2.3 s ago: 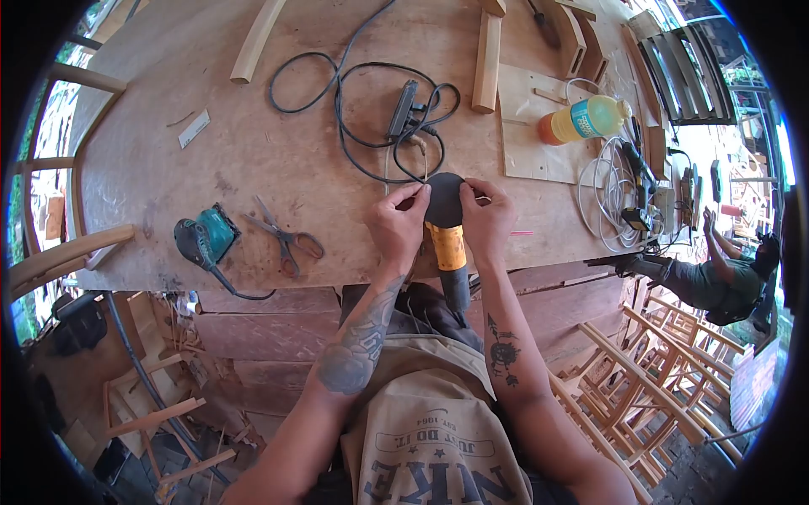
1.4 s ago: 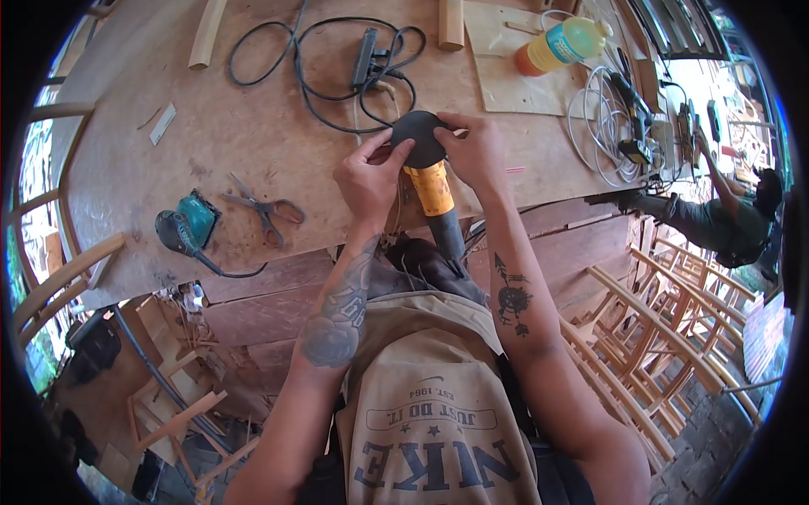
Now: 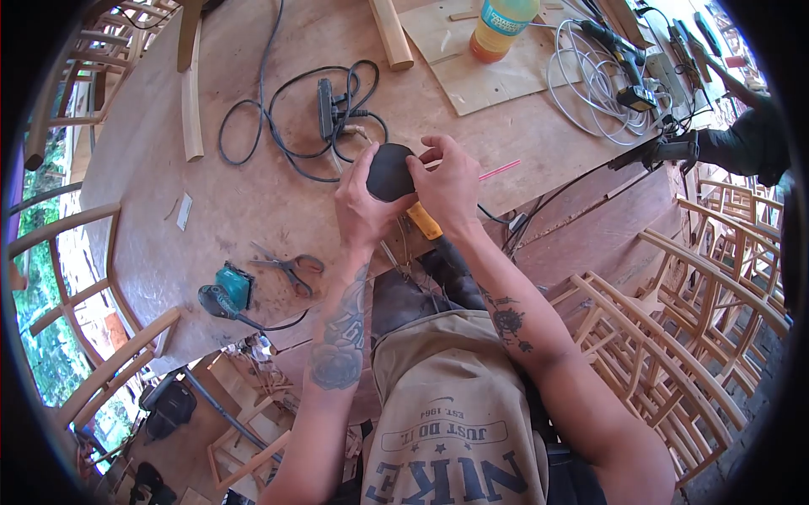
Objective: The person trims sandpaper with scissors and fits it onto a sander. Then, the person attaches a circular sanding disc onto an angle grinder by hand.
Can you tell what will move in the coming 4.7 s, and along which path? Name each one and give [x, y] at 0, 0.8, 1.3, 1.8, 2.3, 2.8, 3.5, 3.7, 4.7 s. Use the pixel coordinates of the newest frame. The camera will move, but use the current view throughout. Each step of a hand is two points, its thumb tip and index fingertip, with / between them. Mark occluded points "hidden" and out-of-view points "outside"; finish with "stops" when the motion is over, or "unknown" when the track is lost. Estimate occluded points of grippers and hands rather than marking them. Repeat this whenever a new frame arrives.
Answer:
black round sanding disc: [391, 173] [392, 172] [374, 180] [398, 171] [397, 177] [404, 171] [373, 196] [370, 201] hidden
left hand: [418, 192]/[376, 147] [365, 170]/[357, 154] [367, 182]/[371, 170] [381, 183]/[382, 176] [368, 171]/[373, 174] [377, 142]/[379, 155] [375, 199]/[385, 198] [379, 196]/[386, 197] [330, 214]/[374, 196]
right hand: [415, 159]/[428, 144] [414, 157]/[419, 157] [350, 136]/[366, 129] [364, 118]/[396, 133] [330, 137]/[363, 140] [397, 110]/[413, 133] [346, 162]/[352, 140] [347, 176]/[350, 157] [339, 186]/[339, 163]

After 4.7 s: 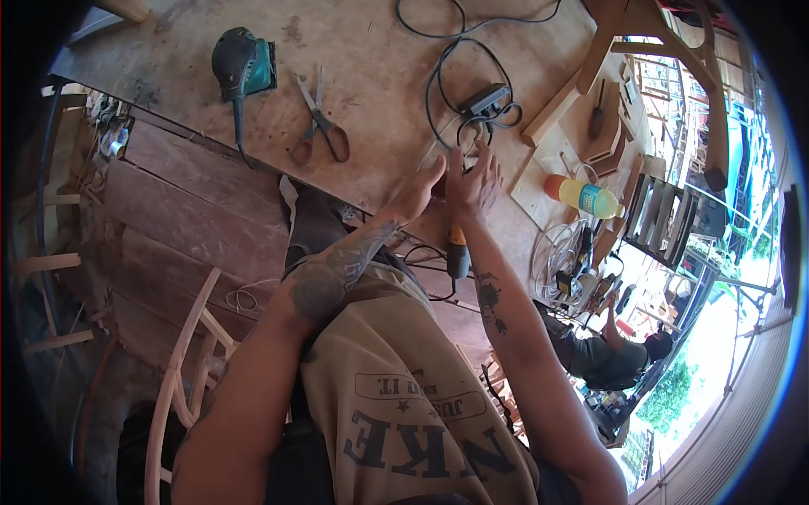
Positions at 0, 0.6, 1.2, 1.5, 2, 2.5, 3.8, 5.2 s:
black round sanding disc: hidden [471, 184] [475, 186] [478, 187] [472, 185] [466, 185] [466, 187] [453, 178]
yellow and black angle grinder: [458, 236] [462, 230] [462, 229] [462, 228] [460, 224] [450, 216] [455, 222] [457, 236]
left hand: [434, 153]/[461, 181] [458, 195]/[458, 192] [448, 169]/[457, 180] [466, 168]/[465, 175] [481, 163]/[464, 166] [487, 167]/[470, 166] [490, 170]/[468, 171] [444, 131]/[451, 177]
right hand: [464, 152]/[478, 142] [508, 163]/[498, 162] [467, 160]/[474, 154] [534, 161]/[521, 163] [514, 163]/[492, 177] [495, 187]/[481, 187] [491, 193]/[474, 194] [451, 167]/[463, 148]

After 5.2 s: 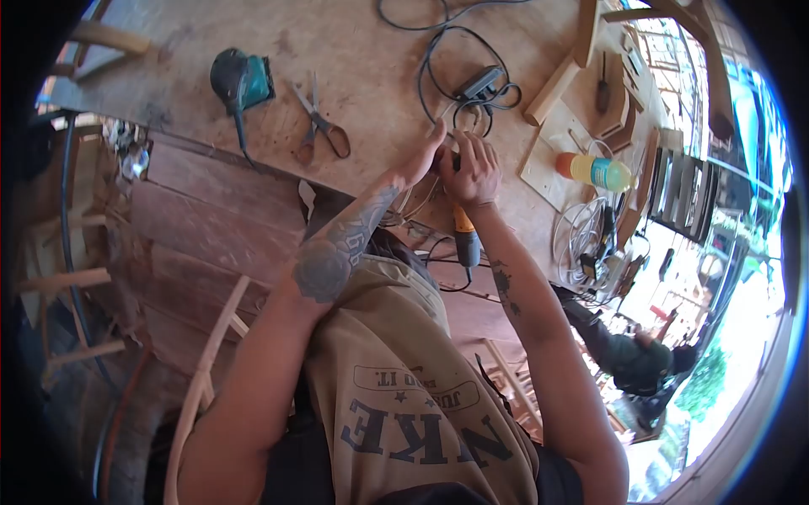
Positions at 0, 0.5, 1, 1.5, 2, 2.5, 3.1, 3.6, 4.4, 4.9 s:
black round sanding disc: [450, 162] [460, 174] [458, 166] [469, 174] [469, 171] [467, 172] [467, 172] [467, 170] [469, 173] hidden
left hand: [436, 117]/[449, 161] [430, 138]/[452, 155] [457, 166]/[459, 166] [459, 159]/[454, 160] [460, 170]/[456, 164] [457, 158]/[457, 165] [457, 154]/[457, 164] [464, 150]/[458, 157] [460, 153]/[454, 159] [424, 145]/[439, 161]
right hand: [447, 151]/[456, 131] [471, 146]/[486, 121] [463, 158]/[471, 134] [456, 113]/[465, 135] [497, 116]/[490, 140] [492, 118]/[489, 138] [502, 131]/[491, 146] [512, 153]/[495, 159] [491, 121]/[484, 138] [449, 137]/[467, 118]

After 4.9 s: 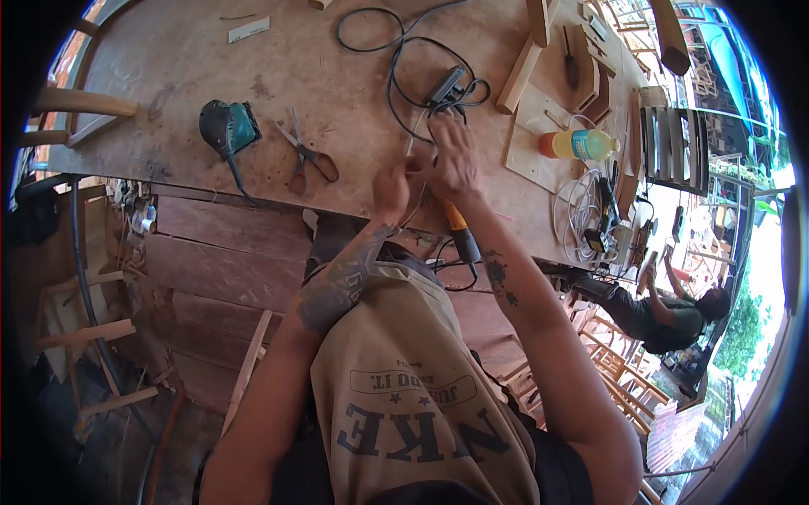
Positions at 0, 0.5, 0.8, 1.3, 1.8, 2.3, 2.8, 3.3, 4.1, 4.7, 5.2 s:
yellow and black angle grinder: [455, 218] [454, 214] [453, 195] [460, 201] [466, 206] [465, 208] stops
left hand: [403, 155]/[421, 167] [381, 171]/[380, 162] [384, 169]/[380, 154] [385, 173]/[380, 159] [504, 149]/[505, 129] [508, 175]/[510, 142] [498, 172]/[501, 156] [480, 189]/[484, 160] [471, 175]/[468, 155] [474, 189]/[471, 144] [450, 195]/[460, 159]
right hand: [422, 143]/[436, 121] [405, 167]/[419, 129] [389, 136]/[422, 93] [413, 148]/[443, 107] [463, 211]/[492, 191] [459, 228]/[476, 216] [462, 226]/[473, 218] [455, 224]/[471, 212] stops

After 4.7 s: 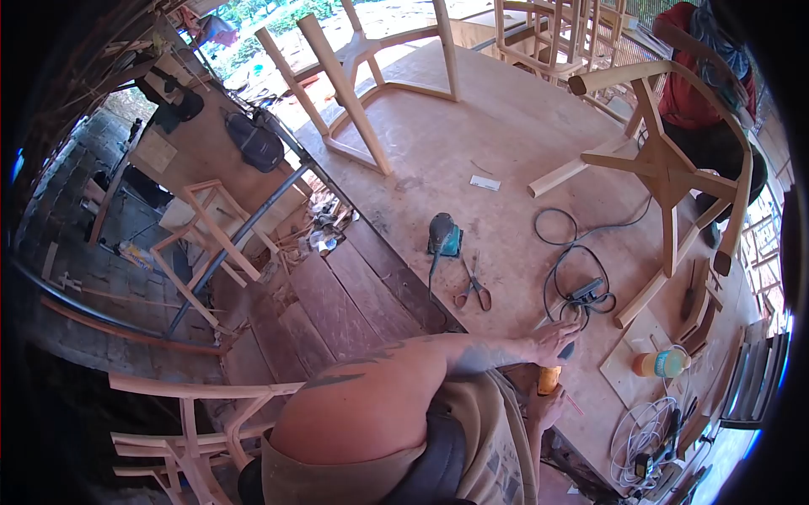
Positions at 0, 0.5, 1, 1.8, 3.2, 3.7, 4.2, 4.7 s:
black round sanding disc: [566, 348] [567, 352] [567, 348] [568, 351] [563, 350] [559, 351] [549, 346] [552, 347]
left hand: [566, 363]/[579, 331] [549, 362]/[568, 340] [558, 364]/[582, 324] [560, 362]/[574, 332] [575, 340]/[578, 338] [575, 351]/[574, 341] [564, 352]/[562, 341] [569, 352]/[568, 342]

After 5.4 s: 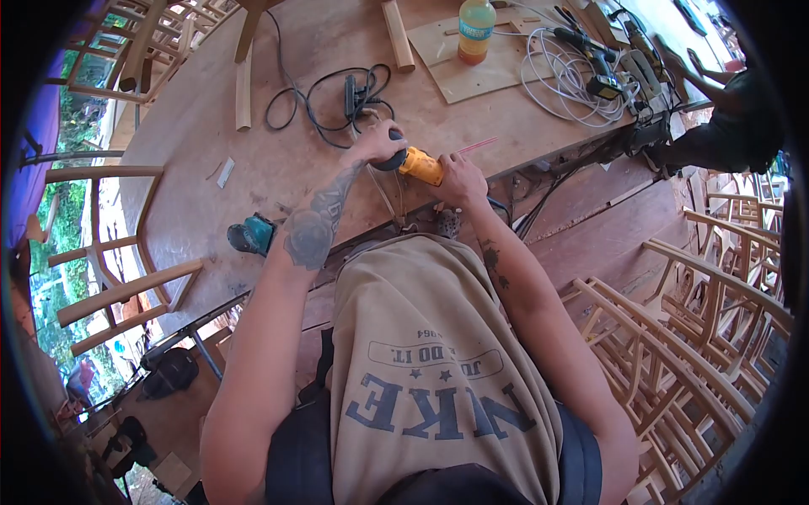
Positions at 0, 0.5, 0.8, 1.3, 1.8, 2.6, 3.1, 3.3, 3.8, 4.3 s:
left hand: [408, 146]/[399, 132] [411, 149]/[387, 119] [407, 165]/[387, 124] [379, 126]/[356, 105] [424, 141]/[413, 124] [383, 112]/[364, 115] [388, 123]/[386, 118] [397, 125]/[396, 117] [411, 123]/[397, 100] [417, 133]/[416, 112]

